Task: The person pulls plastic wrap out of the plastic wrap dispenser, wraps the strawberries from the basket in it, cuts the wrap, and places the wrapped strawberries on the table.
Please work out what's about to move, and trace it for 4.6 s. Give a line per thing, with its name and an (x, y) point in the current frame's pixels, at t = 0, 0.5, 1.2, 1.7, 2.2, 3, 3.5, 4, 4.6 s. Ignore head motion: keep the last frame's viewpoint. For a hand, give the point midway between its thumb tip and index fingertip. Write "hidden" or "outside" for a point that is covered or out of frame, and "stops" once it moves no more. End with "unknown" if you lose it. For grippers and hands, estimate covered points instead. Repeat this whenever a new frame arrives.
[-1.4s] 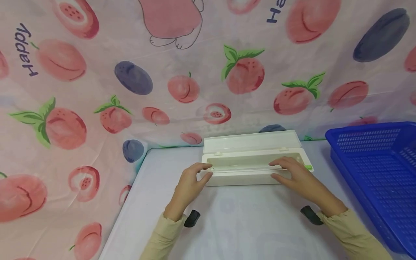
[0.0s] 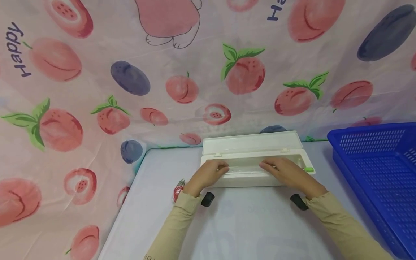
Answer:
clear plastic wrap sheet: (245, 170) (244, 168) (243, 165) (247, 164) (249, 163) (252, 160) (253, 157) (254, 154) (254, 154)
left hand: (230, 168) (227, 165) (224, 159) (221, 157) (222, 156) (222, 152) (222, 150) (221, 146) (222, 142)
right hand: (260, 165) (260, 164) (264, 163) (274, 159) (278, 154) (282, 151) (283, 149) (286, 146) (286, 150)

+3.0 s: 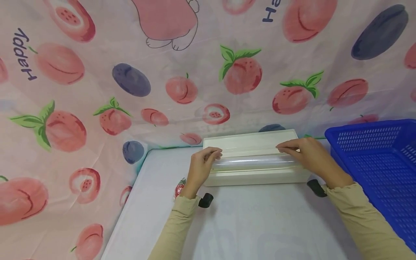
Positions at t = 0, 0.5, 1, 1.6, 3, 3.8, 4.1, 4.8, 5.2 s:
clear plastic wrap sheet: (250, 157) (250, 155) (250, 151) (250, 151) (249, 147) (250, 140) (250, 140) (248, 143) (247, 144)
left hand: (221, 151) (221, 149) (220, 145) (221, 141) (219, 129) (216, 123) (215, 125) (211, 129) (211, 129)
right hand: (280, 149) (281, 147) (283, 144) (283, 148) (281, 146) (282, 132) (282, 131) stops

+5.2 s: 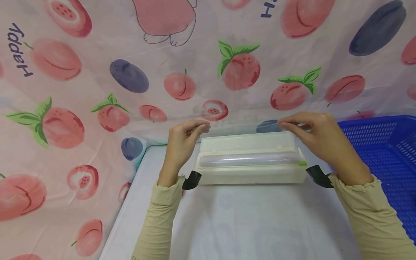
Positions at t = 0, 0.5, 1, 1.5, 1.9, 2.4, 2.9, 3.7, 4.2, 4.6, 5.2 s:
clear plastic wrap sheet: (246, 140) (246, 137) (247, 137) (247, 143) (246, 149) (248, 165) (250, 189) (251, 208) (250, 211) stops
left hand: (209, 125) (207, 123) (207, 124) (206, 128) (205, 140) (204, 167) (209, 205) (221, 236) (223, 238) (224, 237) (223, 235)
right hand: (282, 125) (282, 123) (284, 124) (286, 126) (289, 136) (294, 166) (294, 200) (288, 241) (284, 241) (281, 234) (288, 237)

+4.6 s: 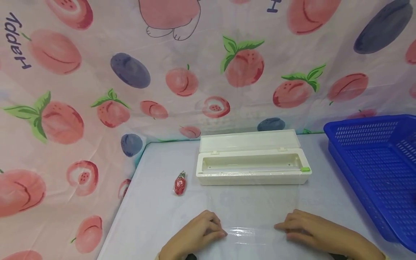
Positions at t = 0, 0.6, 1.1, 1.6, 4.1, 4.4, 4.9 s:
right hand: (283, 232) (290, 235) (298, 220) (319, 195) unknown

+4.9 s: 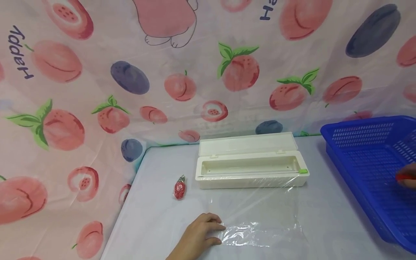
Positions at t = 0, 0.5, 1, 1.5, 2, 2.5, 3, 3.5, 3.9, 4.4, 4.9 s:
red strawberry with green leaves: hidden (388, 168) (355, 170) (313, 183) (275, 202) (260, 213) (253, 221) (251, 224) stops
left hand: (224, 235) (225, 235) (225, 235) (225, 235) (225, 235) (224, 235) (224, 235) (224, 235) (224, 235) (221, 239) (216, 241)

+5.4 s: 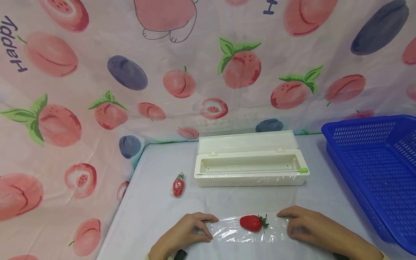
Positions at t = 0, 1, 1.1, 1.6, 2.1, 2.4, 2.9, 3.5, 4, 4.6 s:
red strawberry with green leaves: (252, 223) (250, 213) (250, 212) (248, 209) (248, 206) stops
clear plastic wrap sheet: (250, 212) (248, 203) (248, 203) (246, 202) stops
left hand: (213, 239) (210, 216) (210, 215) (210, 206) (209, 204) (207, 202) (207, 201) (208, 200) (212, 203) (214, 208)
right hand: (290, 237) (286, 210) (286, 208) (283, 201) (281, 198) (280, 198) (282, 199) (277, 202) (277, 205) (277, 208)

